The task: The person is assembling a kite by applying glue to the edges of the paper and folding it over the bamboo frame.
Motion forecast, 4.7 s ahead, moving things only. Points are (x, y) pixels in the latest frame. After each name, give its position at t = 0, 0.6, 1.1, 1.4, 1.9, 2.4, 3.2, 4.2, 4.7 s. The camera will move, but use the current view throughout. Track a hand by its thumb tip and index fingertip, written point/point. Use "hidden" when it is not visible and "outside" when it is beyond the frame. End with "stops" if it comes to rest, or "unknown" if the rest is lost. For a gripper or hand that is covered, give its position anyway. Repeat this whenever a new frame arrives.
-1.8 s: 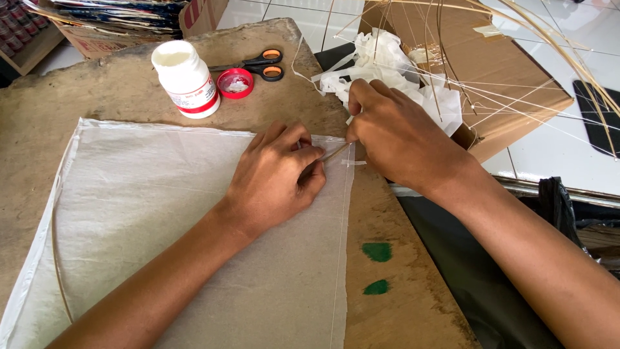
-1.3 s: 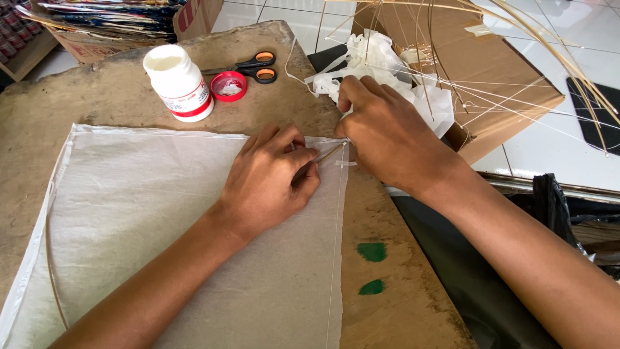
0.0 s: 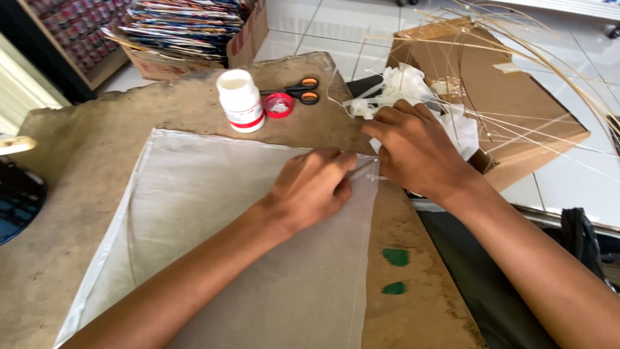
white paper kite with bamboo frame: (232, 247) (221, 264) (221, 265) (221, 259) (219, 253) stops
left hand: (344, 183)/(351, 169) (325, 189)/(331, 165) (331, 167)/(331, 152) (327, 167)/(331, 158) (327, 165)/(330, 156) (329, 174)/(331, 154) (316, 165)/(329, 154) (323, 174)/(329, 154) (322, 178)/(325, 154)
right hand: (387, 146)/(364, 133) (377, 146)/(351, 134) (358, 160)/(346, 147) (355, 166)/(344, 150) (352, 167)/(341, 139) (350, 170)/(340, 133) (347, 174)/(344, 138) (344, 171)/(331, 128) (346, 172)/(329, 131)

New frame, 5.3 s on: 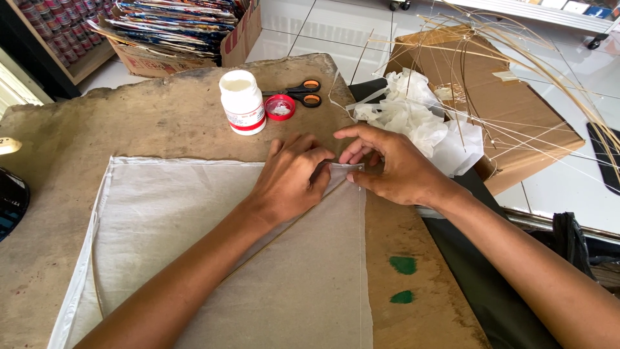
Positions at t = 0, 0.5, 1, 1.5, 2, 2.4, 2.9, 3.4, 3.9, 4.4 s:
left hand: (325, 169)/(331, 164) (327, 167)/(330, 164) (327, 164)/(328, 166) (329, 168)/(329, 172) (330, 168)/(328, 171) (331, 169)/(329, 171) (332, 168)/(332, 172) (333, 171)/(331, 175) stops
right hand: (354, 178)/(336, 137) (354, 178)/(335, 136) (368, 168)/(345, 133) (366, 170)/(343, 138) (372, 168)/(346, 136) (369, 168)/(344, 143) (368, 168)/(344, 143) (376, 172)/(345, 144) (386, 176)/(345, 150) (381, 176)/(337, 147)

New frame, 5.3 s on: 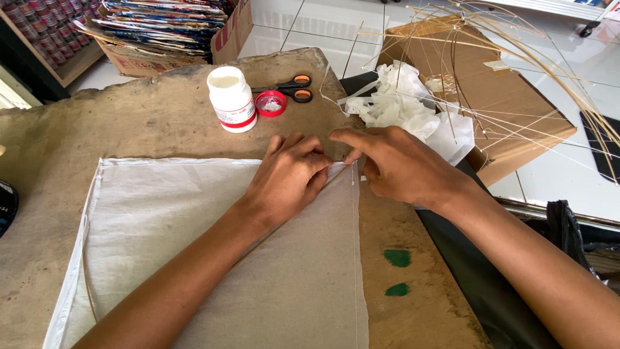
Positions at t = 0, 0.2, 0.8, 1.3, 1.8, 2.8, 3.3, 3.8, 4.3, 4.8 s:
white paper kite with bamboo frame: (212, 260) (212, 260) (215, 265) (223, 270) (222, 267) stops
left hand: (325, 168)/(325, 172) (326, 167)/(324, 172) (300, 149)/(316, 140) (271, 160)/(277, 148) (259, 169)/(264, 162) (257, 170)/(255, 165) (257, 171)/(253, 168) (256, 171)/(253, 171) (258, 166)/(256, 168) (259, 167)/(256, 165)
right hand: (375, 168)/(332, 141) (368, 173)/(322, 142) (340, 169)/(320, 128) (323, 172)/(306, 138) (315, 169)/(296, 139) (310, 165)/(295, 147) (311, 165)/(295, 150) (308, 164)/(296, 156) (304, 171)/(289, 143) (297, 172)/(289, 139)

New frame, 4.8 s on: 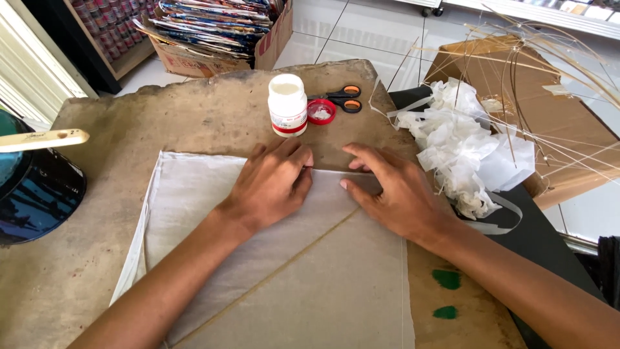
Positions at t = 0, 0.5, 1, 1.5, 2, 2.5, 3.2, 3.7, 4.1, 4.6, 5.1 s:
left hand: (308, 172)/(305, 170) (313, 180)/(312, 164) (320, 180)/(314, 166) (311, 174)/(311, 171) (312, 175)/(315, 177) (313, 177)/(318, 182) (313, 178)/(321, 181) (312, 179)/(329, 181) (312, 179)/(331, 178) (313, 178)/(332, 178) (309, 174)/(325, 171)
right hand: (348, 181)/(343, 147) (346, 179)/(343, 148) (344, 178)/(344, 146) (355, 174)/(344, 146) (358, 174)/(346, 148) (360, 177)/(337, 150) (370, 181)/(336, 154) (380, 187)/(339, 154) (392, 181)/(354, 147) (403, 177)/(367, 141) (390, 179)/(363, 151)

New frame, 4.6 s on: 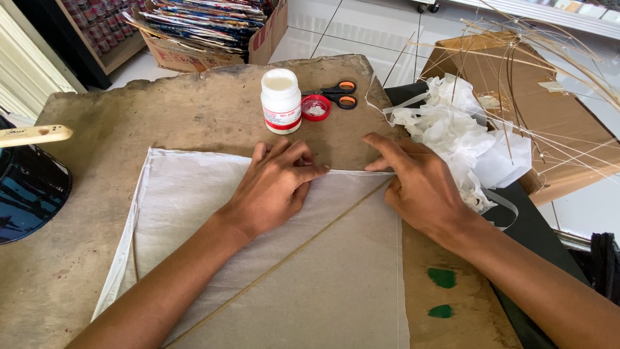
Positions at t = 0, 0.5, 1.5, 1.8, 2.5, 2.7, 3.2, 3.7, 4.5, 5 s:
left hand: (308, 176)/(327, 175) (304, 171)/(320, 168) (251, 169)/(261, 162) (253, 167)/(256, 164) (254, 164)/(256, 163) (253, 164)/(254, 163) (252, 162)/(253, 162) (250, 160)/(253, 163) (251, 166)/(254, 164) (252, 165)/(254, 169)
right hand: (399, 174)/(363, 138) (386, 177)/(359, 148) (296, 168)/(283, 152) (297, 166)/(283, 154) (290, 172)/(278, 148) (290, 172)/(276, 148) (291, 171)/(276, 146) (290, 171)/(276, 148) (292, 170)/(275, 151) (303, 174)/(275, 151)

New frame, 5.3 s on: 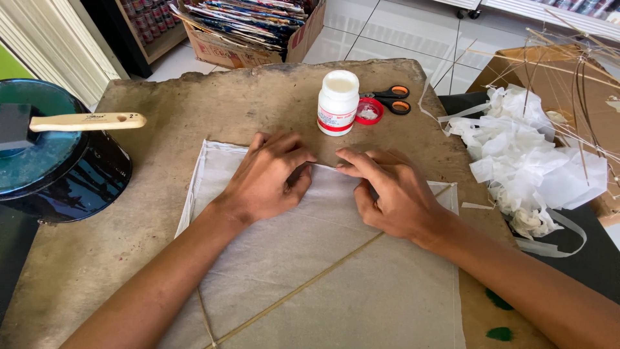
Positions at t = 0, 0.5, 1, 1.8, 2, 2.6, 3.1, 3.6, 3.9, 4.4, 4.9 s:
white paper kite with bamboo frame: (303, 262) (304, 261) (303, 261) (303, 262) (303, 261) (307, 266) (327, 274) stops
left hand: (308, 167)/(309, 170) (307, 172)/(318, 174) (307, 173)/(324, 174) (306, 173)/(324, 173) (306, 173)/(324, 173) (285, 150)/(305, 148) (270, 162)/(284, 146) (266, 162)/(276, 154) (269, 162)/(275, 154) (272, 162)/(274, 158) (271, 163)/(274, 160)
right hand: (363, 179)/(336, 155) (366, 179)/(337, 153) (366, 183)/(329, 155) (382, 169)/(360, 145) (383, 167)/(364, 145) (355, 176)/(348, 162) (359, 184)/(357, 163) (315, 179)/(308, 151) (318, 177)/(310, 153) (319, 179)/(306, 154) (319, 178)/(303, 157)

